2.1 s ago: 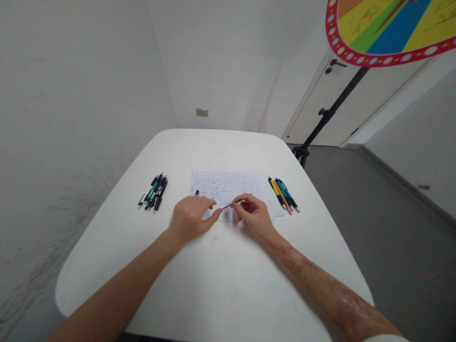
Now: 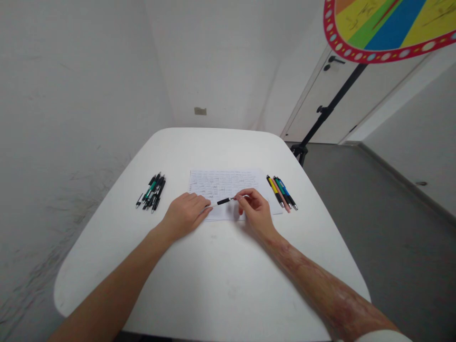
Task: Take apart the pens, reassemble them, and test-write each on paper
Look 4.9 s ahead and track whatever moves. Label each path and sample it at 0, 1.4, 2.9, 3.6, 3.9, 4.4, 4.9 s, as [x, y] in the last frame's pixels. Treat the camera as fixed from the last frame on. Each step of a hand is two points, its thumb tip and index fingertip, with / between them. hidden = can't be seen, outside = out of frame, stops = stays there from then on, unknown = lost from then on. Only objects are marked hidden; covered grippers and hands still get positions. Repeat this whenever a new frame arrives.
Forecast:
right hand: [237, 196]/[238, 197] [239, 199]/[238, 197] [235, 202]/[240, 212] [234, 206]/[234, 205] [234, 206]/[234, 205] [235, 206]/[234, 205] [239, 204]/[239, 213]

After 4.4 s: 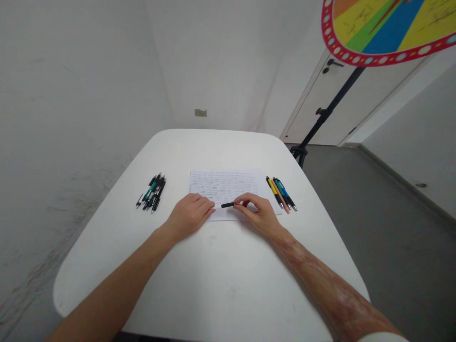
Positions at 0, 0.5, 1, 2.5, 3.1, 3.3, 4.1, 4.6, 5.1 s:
white pen with black grip: [218, 207] [220, 209] [220, 209] [228, 203] [237, 197] [263, 188] [267, 182] [265, 183] [249, 194]
left hand: [214, 210]/[213, 209] [217, 211]/[215, 211] [216, 212]/[215, 210] [215, 208]/[215, 203] [214, 211]/[211, 202] [213, 216]/[214, 201] [213, 220]/[217, 203] stops
right hand: [234, 206]/[234, 205] [238, 204]/[239, 213] [238, 204]/[243, 213] [246, 195]/[252, 209] [242, 202]/[232, 195] [261, 184]/[255, 191] [284, 164]/[273, 189] [278, 161]/[270, 185] [245, 183]/[236, 191]

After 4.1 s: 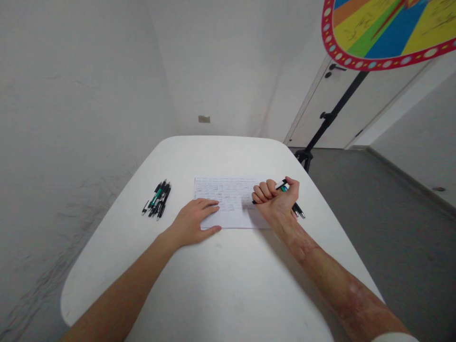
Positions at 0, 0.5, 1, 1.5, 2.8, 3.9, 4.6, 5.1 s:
white pen with black grip: [273, 189] [270, 189] [255, 201] [257, 209] [259, 209] stops
right hand: [289, 170]/[279, 196] [283, 168]/[275, 191] [250, 189]/[241, 198] [243, 208]/[247, 212] [245, 208]/[251, 212] [246, 207]/[252, 211] stops

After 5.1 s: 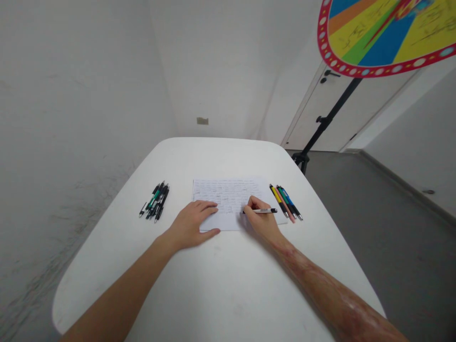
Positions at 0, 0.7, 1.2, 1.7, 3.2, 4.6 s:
white pen with black grip: [260, 211] [259, 201] [260, 203] [255, 198] [237, 222] [239, 227]
left hand: [217, 230]/[219, 212] [218, 230]/[220, 212] [217, 229]/[220, 212] [217, 229]/[220, 212] [219, 223]/[220, 222] [219, 227]/[218, 227]
right hand: [247, 208]/[253, 214] [258, 207]/[248, 192] [262, 212]/[250, 194] [256, 209]/[246, 198] [243, 226]/[240, 219] [243, 235]/[241, 229]

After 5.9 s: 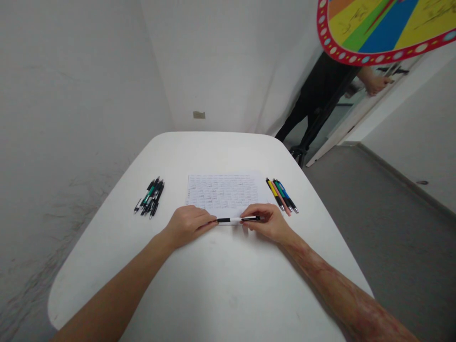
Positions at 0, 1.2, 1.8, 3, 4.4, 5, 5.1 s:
white pen with black grip: [237, 219] [249, 210] [295, 184] [288, 194] stops
black pen: hidden hidden hidden [154, 189] [221, 208] stops
left hand: [216, 222]/[215, 221] [215, 221]/[215, 222] [214, 220]/[214, 220] [159, 194]/[155, 197] [219, 211]/[216, 209] stops
right hand: [241, 225]/[241, 219] [254, 208]/[252, 207] [291, 183]/[291, 182] [292, 185]/[291, 183] [235, 205]/[235, 212] stops

